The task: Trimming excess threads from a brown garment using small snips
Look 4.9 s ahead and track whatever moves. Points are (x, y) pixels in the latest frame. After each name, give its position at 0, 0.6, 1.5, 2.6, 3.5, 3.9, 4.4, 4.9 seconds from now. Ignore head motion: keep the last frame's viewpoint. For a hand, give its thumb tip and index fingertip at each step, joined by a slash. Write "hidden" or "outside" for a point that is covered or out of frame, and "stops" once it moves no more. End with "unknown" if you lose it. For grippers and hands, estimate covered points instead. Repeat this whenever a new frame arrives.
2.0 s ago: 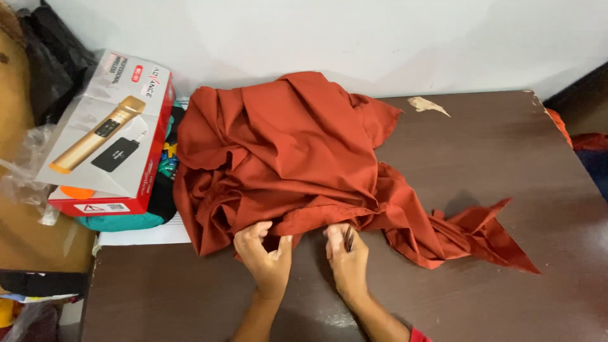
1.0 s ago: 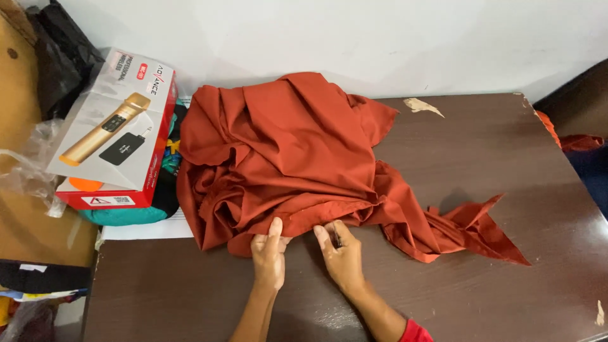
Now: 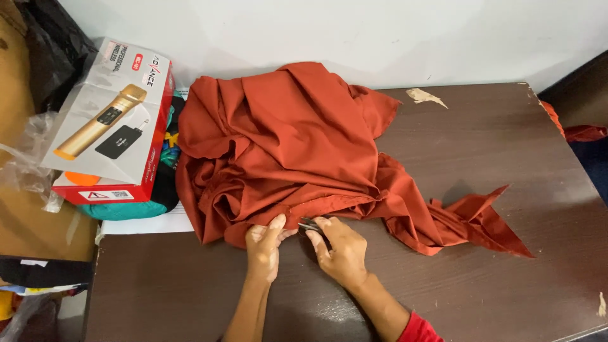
small thread snips: (314, 229) (314, 231) (303, 259) (325, 227) (348, 212) (333, 253) (336, 224) (341, 225)
left hand: (282, 217)/(275, 243) (282, 218)/(279, 241) (284, 217)/(280, 237) (287, 218)/(291, 222) (289, 221)/(273, 241) (293, 218)/(273, 243) (293, 221)/(285, 243) (297, 226)/(293, 211)
right hand: (309, 231)/(315, 221) (308, 231)/(313, 224) (302, 262)/(298, 260) (315, 229)/(319, 227) (333, 225)/(327, 233) (323, 269)/(317, 262) (328, 228)/(326, 223) (333, 230)/(332, 221)

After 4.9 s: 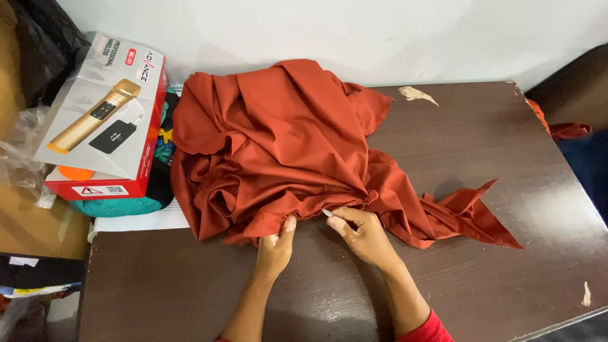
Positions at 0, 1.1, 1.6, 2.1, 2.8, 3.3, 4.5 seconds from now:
small thread snips: (336, 219) (333, 235) (329, 226) (328, 227) (312, 255) (325, 221) (331, 220)
left hand: (292, 220)/(288, 206) (292, 218)/(295, 211) (293, 219)/(297, 215) (296, 221)/(297, 213) (289, 212)/(290, 220) (293, 215)/(295, 220) (282, 228)/(287, 218)
right hand: (328, 224)/(327, 215) (312, 237)/(312, 235) (314, 230)/(320, 218) (314, 229)/(322, 225) (293, 267)/(312, 259) (315, 224)/(326, 233) (320, 219)/(326, 219)

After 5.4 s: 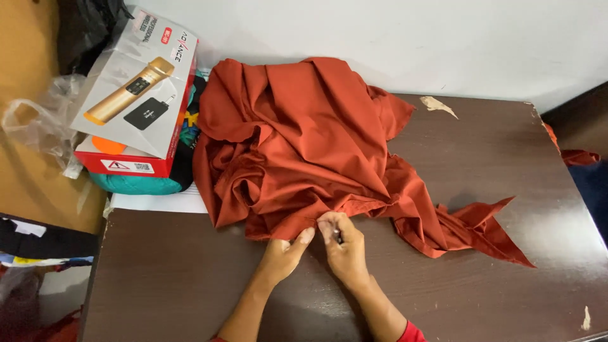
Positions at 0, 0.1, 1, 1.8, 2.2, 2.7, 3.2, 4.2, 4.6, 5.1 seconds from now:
small thread snips: (337, 233) (345, 227) (339, 243) (331, 277) (336, 237) (348, 232) (329, 260) (357, 223) (353, 229) (324, 227)
left hand: (310, 231)/(317, 211) (312, 229)/(318, 214) (293, 235)/(301, 227) (300, 227)/(302, 233) (299, 232)/(308, 227) (283, 210)/(320, 229) (278, 210)/(314, 223) (300, 220)/(286, 206) (288, 209)/(297, 212) (287, 213)/(302, 219)
right hand: (321, 224)/(319, 226) (328, 222)/(326, 229) (324, 239)/(315, 229) (314, 290)/(318, 289) (317, 236)/(319, 223) (326, 233)/(328, 227) (305, 260)/(322, 267) (341, 216)/(340, 212) (337, 220)/(337, 216) (317, 231)/(327, 221)

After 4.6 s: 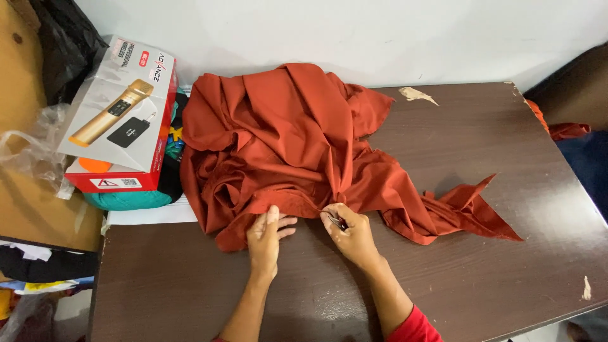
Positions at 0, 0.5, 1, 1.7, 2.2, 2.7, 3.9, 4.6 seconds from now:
small thread snips: (338, 221) (310, 222) (312, 221) (311, 223) (309, 223) (312, 222) (348, 219) (344, 216)
left hand: (275, 209)/(285, 211) (273, 212)/(289, 217) (280, 215)/(293, 221) (279, 214)/(292, 220) (286, 218)/(298, 219) (292, 221)/(301, 229) (273, 216)/(291, 220) (299, 226)/(296, 214)
right hand: (323, 215)/(321, 210) (304, 227)/(313, 216) (307, 223)/(312, 215) (306, 223)/(310, 217) (304, 226)/(310, 217) (308, 223)/(311, 216) (335, 215)/(334, 198) (326, 213)/(326, 213)

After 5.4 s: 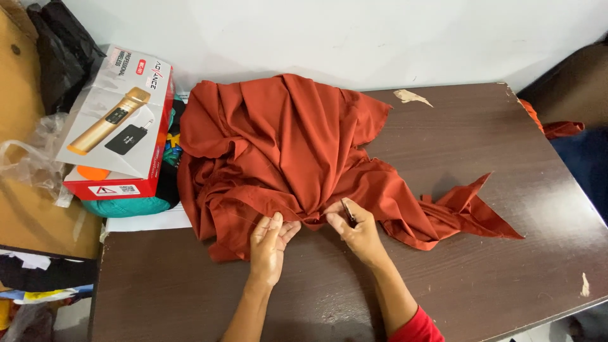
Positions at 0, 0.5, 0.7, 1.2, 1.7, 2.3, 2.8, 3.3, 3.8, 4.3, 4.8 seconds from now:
small thread snips: (349, 215) (325, 227) (327, 228) (325, 230) (328, 226) (324, 219) (318, 223) stops
left hand: (278, 217)/(280, 229) (295, 224)/(292, 213) (300, 225)/(298, 219) (296, 222)/(291, 241) (292, 221)/(289, 240) (283, 217)/(288, 230) (280, 218)/(283, 231) (289, 221)/(288, 240) (287, 219)/(293, 229) (289, 220)/(289, 238) (289, 221)/(294, 233)
right hand: (329, 214)/(328, 216) (305, 230)/(308, 207) (307, 227)/(308, 206) (310, 223)/(315, 213) (310, 229)/(313, 236) (316, 223)/(322, 213) (311, 224)/(318, 219) stops

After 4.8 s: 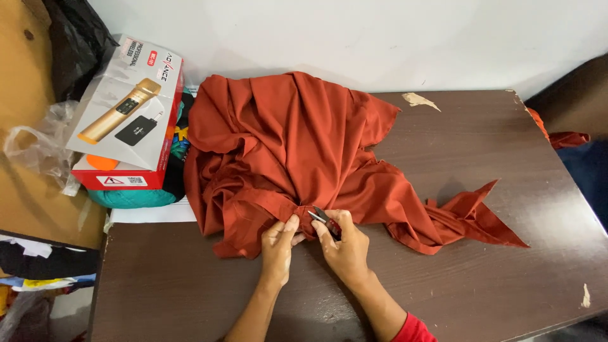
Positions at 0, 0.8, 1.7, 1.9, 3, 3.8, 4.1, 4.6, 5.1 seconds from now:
small thread snips: (323, 219) (323, 220) (324, 220) (326, 218) (322, 226) (322, 258) (318, 240) (324, 227) (320, 228)
right hand: (315, 224)/(328, 217) (316, 224)/(326, 218) (318, 222)/(325, 217) (320, 222)/(327, 215) (315, 228)/(324, 229) (302, 262)/(307, 266) (309, 251)/(308, 240) (318, 228)/(326, 229) (317, 229)/(329, 236)

